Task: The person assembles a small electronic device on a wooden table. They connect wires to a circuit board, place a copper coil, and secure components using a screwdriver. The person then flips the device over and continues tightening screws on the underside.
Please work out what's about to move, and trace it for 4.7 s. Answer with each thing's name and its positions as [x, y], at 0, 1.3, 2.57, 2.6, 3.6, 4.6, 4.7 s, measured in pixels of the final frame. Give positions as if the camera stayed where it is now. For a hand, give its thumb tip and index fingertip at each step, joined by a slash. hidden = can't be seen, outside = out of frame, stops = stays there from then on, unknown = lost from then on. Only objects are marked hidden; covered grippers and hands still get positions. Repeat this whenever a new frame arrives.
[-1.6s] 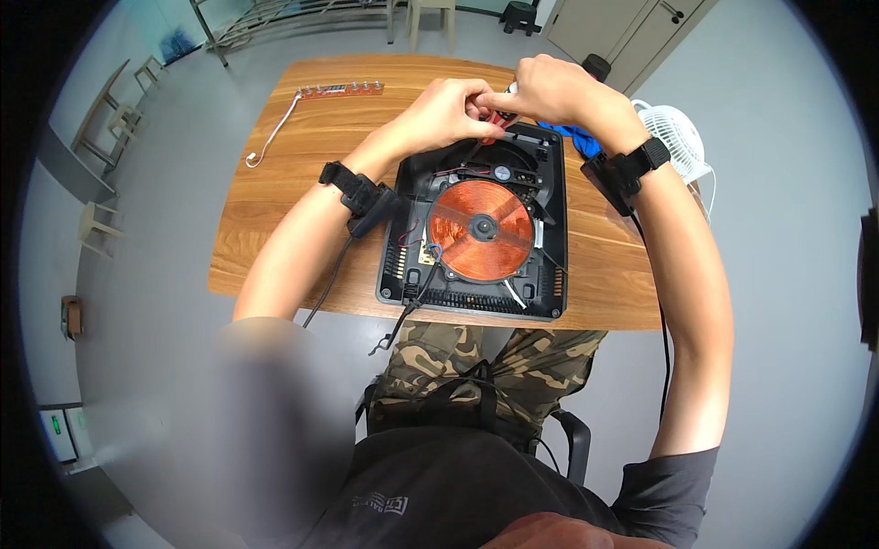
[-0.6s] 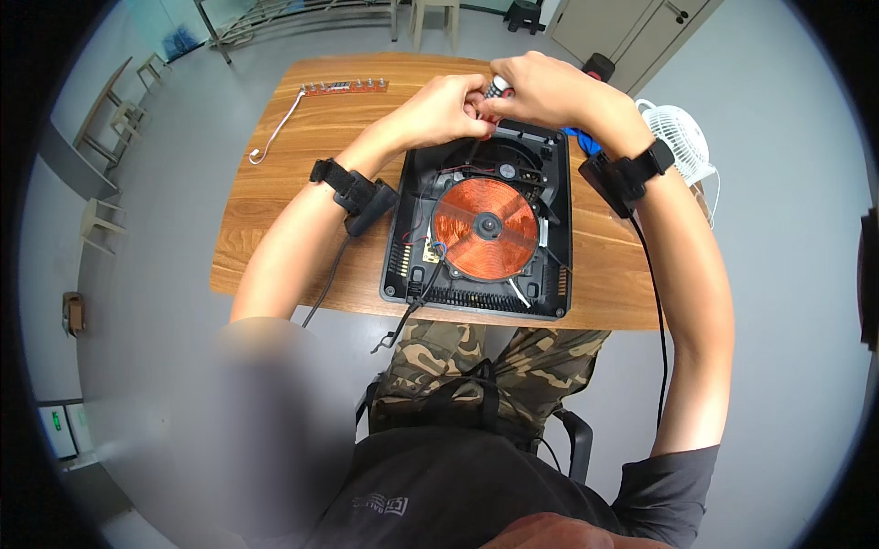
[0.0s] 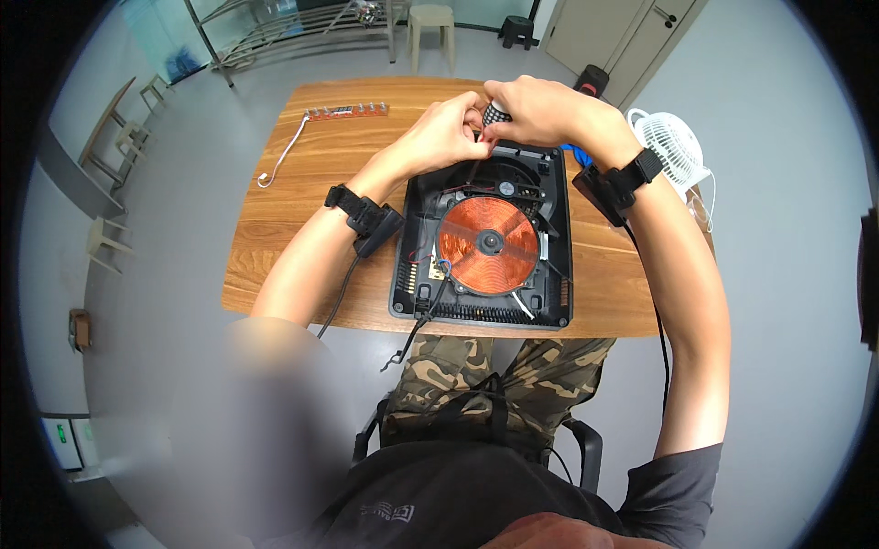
screwdriver with stars-and-stripes handle: [486, 129] [477, 130] [474, 139] [476, 140] [470, 152] [610, 187] [611, 188]
left hand: [492, 148]/[486, 118] [487, 151]/[477, 136] [478, 152]/[475, 140] [481, 153]/[477, 139] [470, 153]/[468, 148] [447, 188]/[460, 169] [446, 186]/[459, 170]
right hand: [487, 126]/[500, 105] [470, 126]/[483, 112] [471, 128]/[482, 121] [470, 128]/[481, 123] [462, 138]/[480, 124] [612, 171]/[628, 165] [611, 174]/[628, 168]

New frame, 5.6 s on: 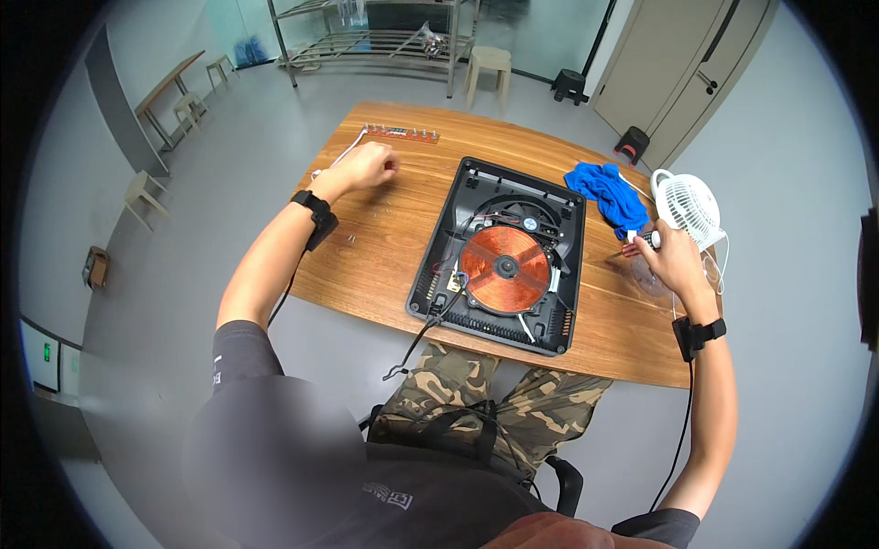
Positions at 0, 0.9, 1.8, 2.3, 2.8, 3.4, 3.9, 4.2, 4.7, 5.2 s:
screwdriver with stars-and-stripes handle: [633, 247] [613, 282] [611, 287] [613, 301] stops
narrow orange control board with white cable: [401, 133] [410, 137] [403, 129] [421, 101] [539, 180] [541, 196] [537, 194] [534, 194] [522, 191] [520, 191]
left hand: [390, 172]/[391, 168] [397, 144]/[400, 131] [390, 133]/[390, 126] [398, 106]/[406, 96] [515, 178]/[520, 166] [520, 193]/[526, 181] [517, 195]/[524, 182] [515, 174]/[520, 167] [459, 180]/[474, 167] [465, 187]/[474, 170]
right hand: [638, 237]/[657, 239] [612, 305]/[632, 298] [603, 308]/[626, 316] [610, 271]/[635, 275] [588, 220]/[591, 207] [566, 220]/[569, 203] stops

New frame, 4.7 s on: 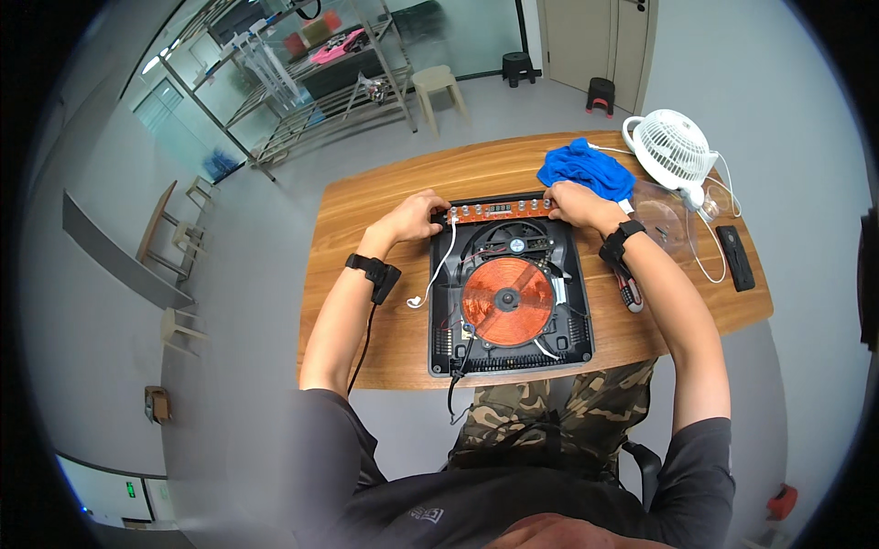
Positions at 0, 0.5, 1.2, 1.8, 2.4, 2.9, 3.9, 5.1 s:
left hand: [437, 228]/[447, 208] [448, 230]/[448, 210] [447, 233]/[448, 213] [442, 230]/[447, 212] [442, 230]/[449, 210] [443, 248]/[444, 234] [436, 284]/[438, 270] [447, 303]/[444, 296]
right hand: [553, 218]/[549, 203] [553, 216]/[549, 201] [553, 217]/[548, 202] [551, 215]/[546, 199] [554, 215]/[547, 200] [555, 214]/[548, 199] [495, 221]/[483, 209] [473, 269]/[447, 270]

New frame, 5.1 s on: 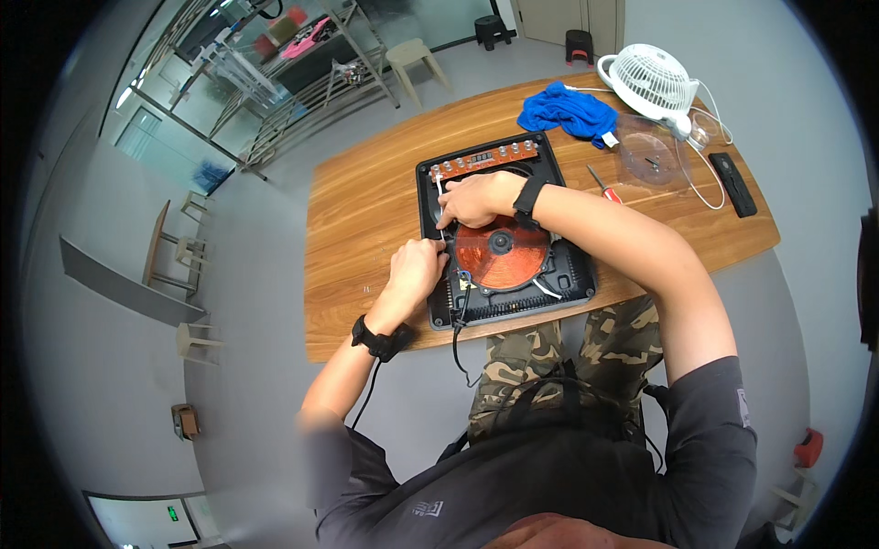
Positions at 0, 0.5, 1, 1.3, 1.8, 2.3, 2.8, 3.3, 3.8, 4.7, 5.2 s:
left hand: [444, 257]/[441, 252] [450, 261]/[448, 246] [447, 268]/[448, 258] [450, 268]/[448, 262] [453, 258]/[448, 256] [453, 257]/[452, 256] [464, 262]/[456, 252] stops
right hand: [466, 221]/[441, 227] [466, 226]/[443, 230] [469, 223]/[446, 228] [471, 223]/[447, 229] [474, 220]/[453, 223] [475, 219]/[453, 222] [477, 217]/[456, 217] [476, 217]/[459, 216] [469, 222]/[455, 222] stops

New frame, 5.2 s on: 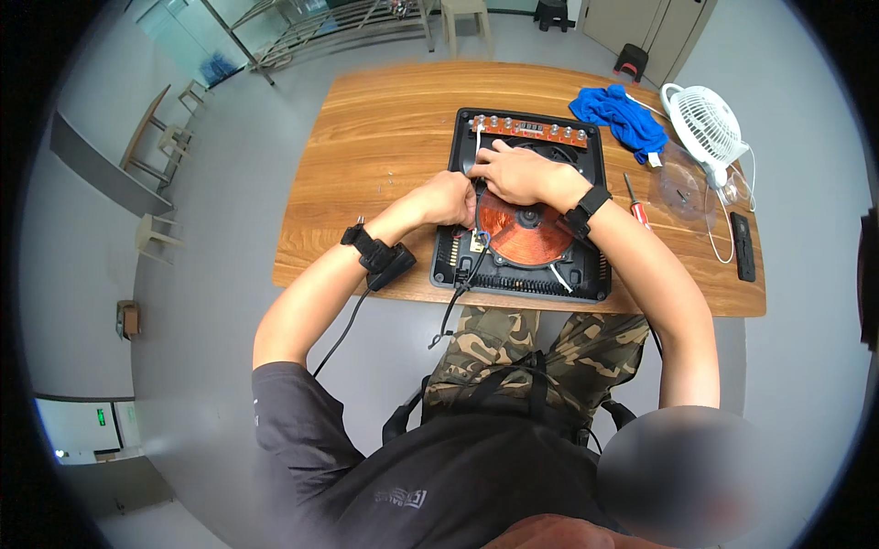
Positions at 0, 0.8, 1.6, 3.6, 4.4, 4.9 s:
screwdriver with stars-and-stripes handle: [637, 210] [637, 210] [640, 226] [647, 137] [655, 141] [659, 141]
left hand: [467, 223]/[465, 217] [370, 169]/[367, 168] [386, 171]/[385, 169] [574, 144]/[566, 137] [580, 147]/[576, 137] [577, 144]/[574, 140]
right hand: [492, 186]/[472, 173] [623, 186]/[631, 177] [630, 219]/[642, 200] [636, 148]/[639, 141] [642, 151]/[642, 139] [643, 149]/[642, 138]

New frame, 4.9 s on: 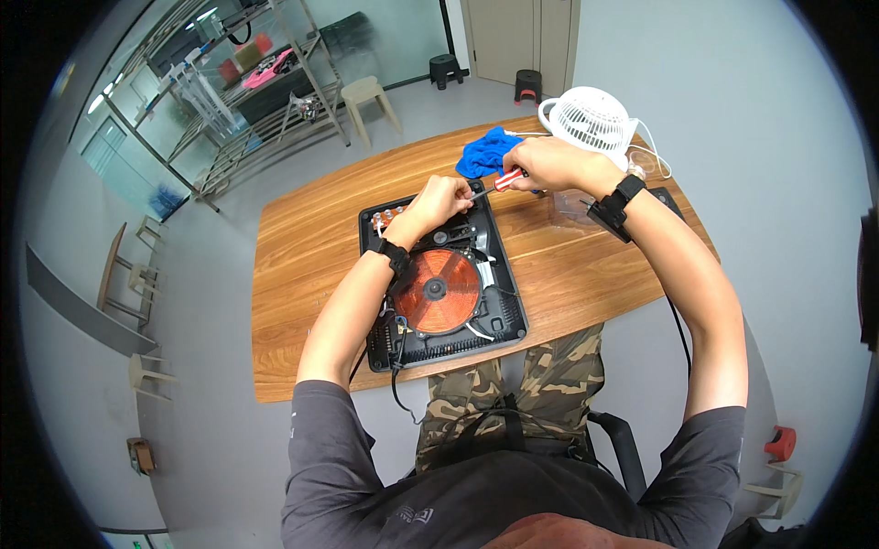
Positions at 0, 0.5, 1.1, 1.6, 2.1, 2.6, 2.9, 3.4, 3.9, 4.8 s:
screwdriver with stars-and-stripes handle: [505, 181] [501, 180] [483, 162] [473, 162] stops
left hand: [468, 203]/[465, 200] [466, 204]/[464, 201] [471, 199]/[469, 195] [470, 199]/[469, 197] [470, 201]/[468, 198] [469, 201]/[469, 198] [466, 194]/[468, 185] [470, 192]/[462, 178] [450, 209]/[457, 194] [450, 207]/[457, 191]
right hand: [517, 185]/[515, 174] [513, 186]/[507, 165] [477, 162]/[482, 134] [462, 155]/[469, 129] [458, 156]/[464, 131] [457, 161]/[465, 133] [450, 164]/[463, 138] [450, 165]/[464, 138] [460, 156]/[459, 135] [465, 150]/[483, 132]

